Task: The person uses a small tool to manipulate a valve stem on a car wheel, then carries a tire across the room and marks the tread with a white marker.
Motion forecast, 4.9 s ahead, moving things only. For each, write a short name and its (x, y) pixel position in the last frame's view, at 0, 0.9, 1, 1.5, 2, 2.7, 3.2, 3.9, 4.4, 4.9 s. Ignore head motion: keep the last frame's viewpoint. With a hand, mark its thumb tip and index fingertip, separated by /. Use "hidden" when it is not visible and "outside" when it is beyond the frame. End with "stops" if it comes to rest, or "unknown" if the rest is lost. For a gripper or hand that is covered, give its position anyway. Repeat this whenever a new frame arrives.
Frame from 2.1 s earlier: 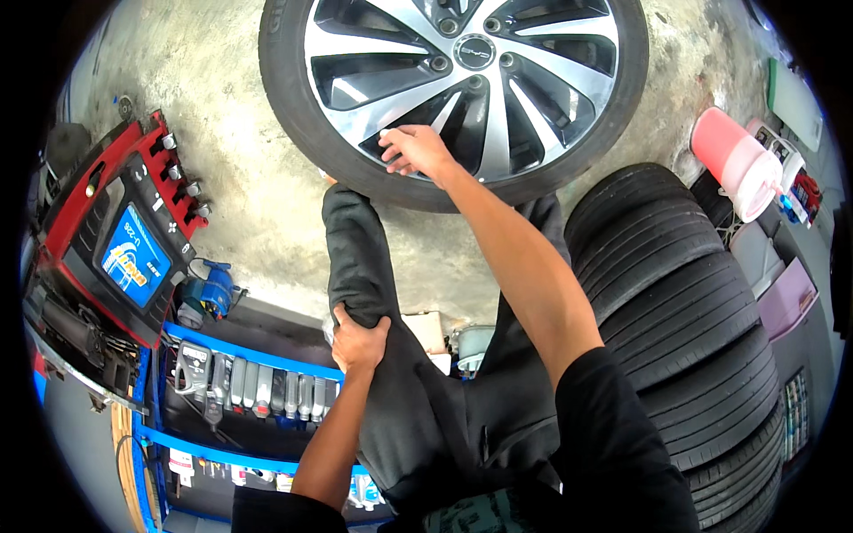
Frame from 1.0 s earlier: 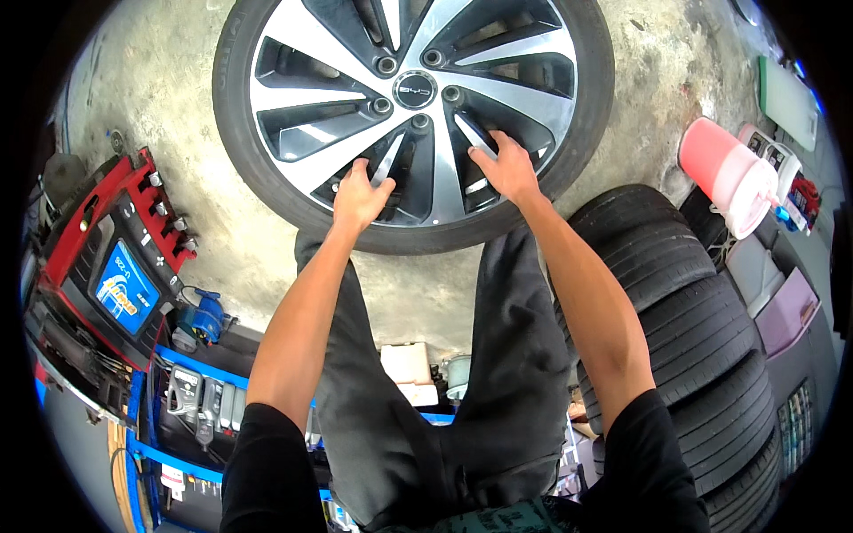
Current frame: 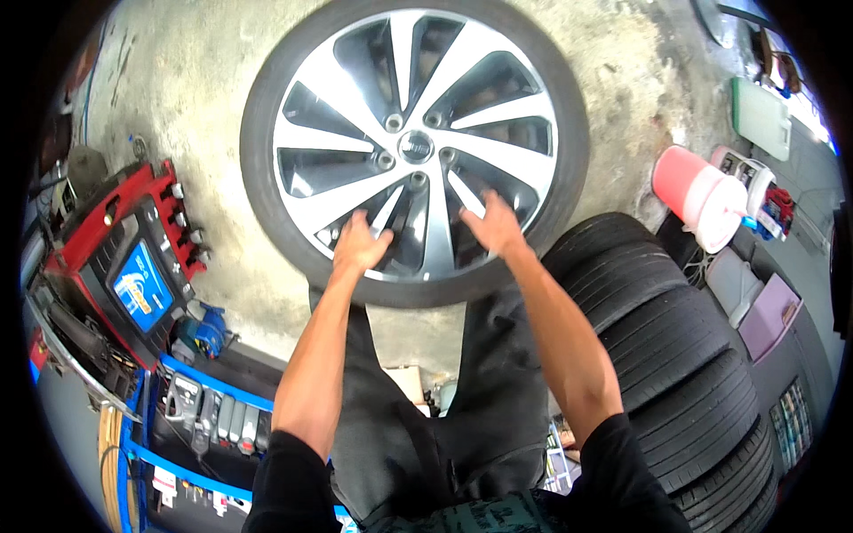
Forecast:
car wheel with black tire and alloy rim: (416, 149) (417, 250) (401, 243) (280, 266) (241, 235) (279, 229) (340, 213) (406, 217) (357, 177) (332, 77)
left hand: (389, 236)/(362, 215) (135, 306)/(151, 276) (236, 371)/(256, 343) (280, 379)/(313, 339) (215, 340)/(259, 314) (225, 344)/(270, 319) (414, 370)/(418, 351) (218, 430)/(225, 428) unknown
right hand: (464, 211)/(484, 194) (601, 101)/(563, 118) (589, 109)/(561, 128) (485, 128)/(505, 125) (317, 48)/(410, 54) (390, 75)/(455, 76) (473, 111)/(531, 71) (478, 44)/(520, 57) (407, 71)/(476, 68) (370, 123)/(415, 97)

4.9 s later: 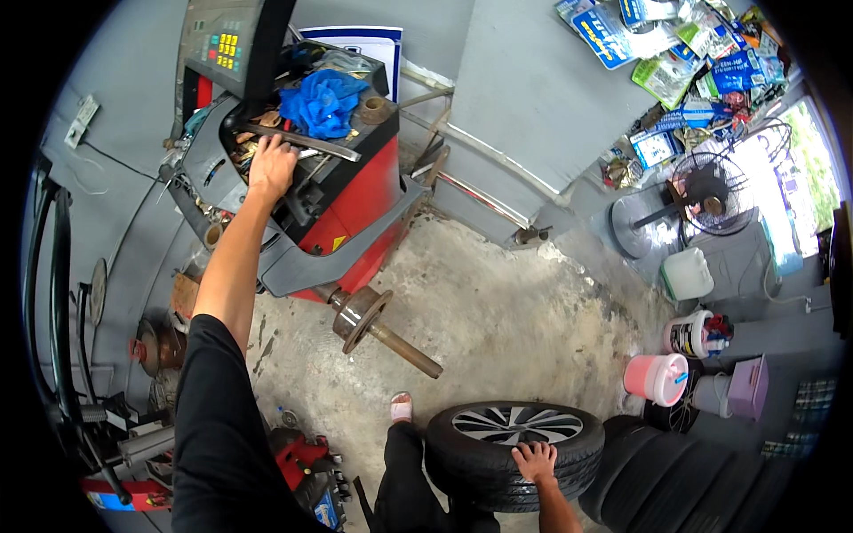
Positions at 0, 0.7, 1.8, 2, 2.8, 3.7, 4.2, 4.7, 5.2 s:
car wheel with black tire and alloy rim: (513, 453) (533, 461) (559, 464) (569, 469) (564, 464) (580, 461) (578, 458) stops
white marker: (307, 153) (345, 392) (492, 464) (543, 453) (581, 509) (587, 499) (570, 506) (583, 487) (559, 523)
left hand: (286, 166)/(292, 153) (327, 412)/(325, 396) (480, 473)/(482, 467) (536, 458)/(535, 455) (549, 430)/(543, 425) (603, 423)/(588, 416) (604, 418)/(588, 410) stops
right hand: (515, 456)/(518, 445) (536, 451)/(537, 441) (558, 452)/(568, 436) (550, 467)/(561, 444) (585, 502)/(577, 493) (591, 489)/(591, 492) (569, 497)/(574, 499) (585, 480)/(586, 484) (560, 515)/(560, 515)

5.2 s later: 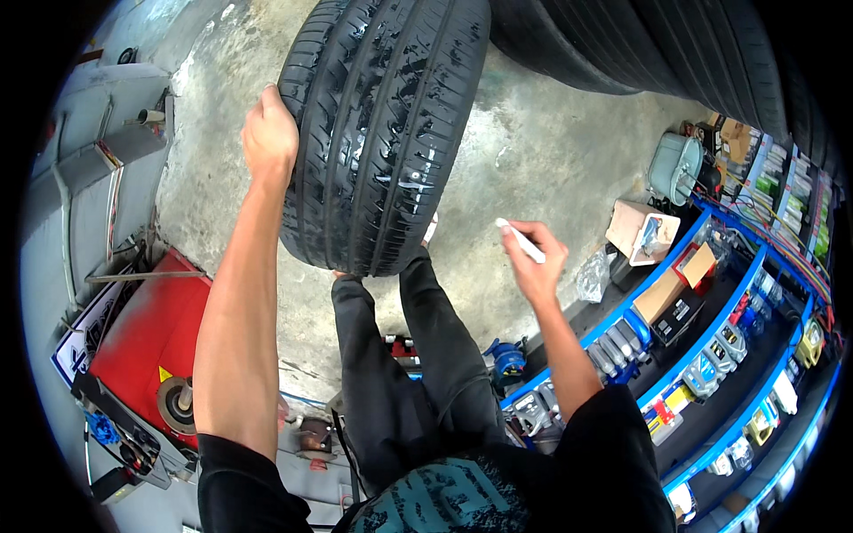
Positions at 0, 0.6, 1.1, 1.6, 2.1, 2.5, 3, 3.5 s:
car wheel with black tire and alloy rim: (381, 129) (382, 134) (378, 139) (381, 144) stops
white marker: (521, 241) (449, 197) (518, 222) (448, 188) (448, 201) (457, 259) (424, 213) (485, 211)
right hand: (506, 227)/(511, 221) (428, 191)/(433, 180) (500, 215)/(505, 207) (425, 181)/(433, 175) (424, 196)/(432, 188) (433, 244)/(440, 238) (406, 204)/(414, 200) (465, 195)/(470, 188)

